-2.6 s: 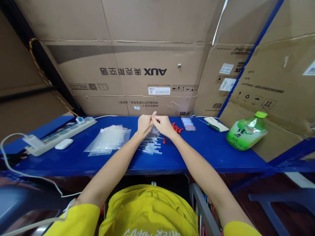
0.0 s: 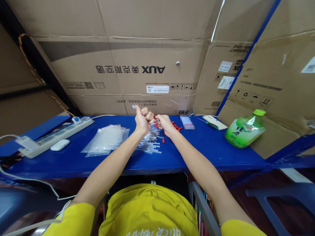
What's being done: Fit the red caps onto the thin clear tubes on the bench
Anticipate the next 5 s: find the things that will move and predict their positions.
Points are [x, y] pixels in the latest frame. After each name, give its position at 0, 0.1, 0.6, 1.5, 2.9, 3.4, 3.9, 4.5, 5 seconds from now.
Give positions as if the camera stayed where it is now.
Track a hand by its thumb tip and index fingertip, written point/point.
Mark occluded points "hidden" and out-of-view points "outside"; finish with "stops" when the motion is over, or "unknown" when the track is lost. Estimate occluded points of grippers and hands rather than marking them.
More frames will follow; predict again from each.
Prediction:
red cap: [155, 117] [154, 117] [150, 120] [153, 116] hidden [157, 110] hidden hidden hidden
left hand: [135, 102]/[144, 116] [130, 102]/[140, 115] [131, 106]/[139, 118] [129, 106]/[138, 118] [163, 116]/[163, 115] [161, 114]/[160, 113] [160, 121]/[161, 120] [160, 121]/[163, 121] [160, 119]/[163, 122]

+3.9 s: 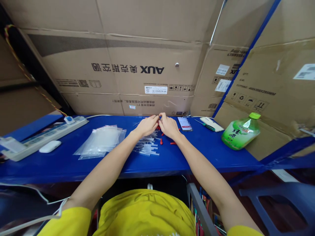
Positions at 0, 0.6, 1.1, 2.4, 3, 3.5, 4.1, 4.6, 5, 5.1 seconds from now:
left hand: [157, 123]/[159, 122] [158, 122]/[160, 123] [157, 121]/[161, 124] [166, 118]/[161, 126] [162, 119]/[158, 126] [164, 125]/[164, 125] [168, 130]/[171, 131] [141, 116]/[142, 114] [143, 120]/[142, 120] [143, 120]/[143, 120]
right hand: [160, 121]/[159, 117] [159, 121]/[158, 118] [159, 120]/[158, 119] [164, 110]/[165, 123] [170, 111]/[170, 119] [176, 108]/[174, 113] [172, 112]/[171, 114] [166, 115]/[164, 115] [153, 128]/[153, 127] [152, 130]/[151, 130]

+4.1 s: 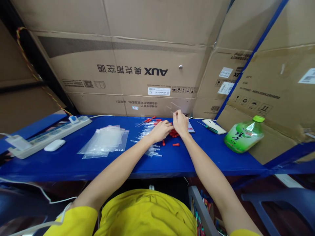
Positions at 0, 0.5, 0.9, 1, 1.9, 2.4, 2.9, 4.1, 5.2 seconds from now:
left hand: [170, 131]/[173, 133] [144, 117]/[145, 115] [146, 121]/[145, 120] [146, 121]/[146, 120] [151, 120]/[153, 120] [150, 123]/[152, 123] [153, 123]/[154, 124] [158, 121]/[161, 121] [161, 123]/[160, 127]
right hand: [175, 113]/[174, 115] [169, 116]/[167, 116] [156, 128]/[156, 128] [154, 131]/[154, 131] [165, 121]/[164, 118] [165, 121]/[164, 117] [163, 122]/[162, 119] [161, 122]/[161, 119] [162, 123]/[162, 123]

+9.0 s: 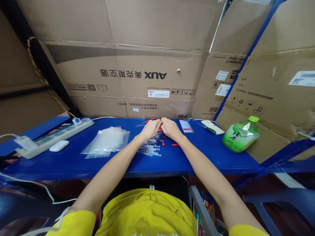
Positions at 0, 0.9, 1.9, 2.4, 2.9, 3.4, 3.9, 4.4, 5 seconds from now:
red cap: hidden hidden hidden hidden hidden [164, 120] [176, 118] hidden hidden
left hand: [162, 122]/[159, 129] [159, 123]/[159, 127] [161, 123]/[159, 127] [161, 122]/[156, 129] [163, 122]/[159, 128] [162, 120]/[158, 126] [158, 127]/[156, 128] [154, 124]/[154, 123] [155, 121]/[157, 123]
right hand: [163, 124]/[161, 125] [161, 125]/[161, 124] [162, 123]/[161, 124] [161, 125]/[160, 124] [162, 124]/[162, 125] [165, 119]/[164, 122] [173, 121]/[174, 117] [170, 122]/[171, 125] [165, 123]/[164, 119]

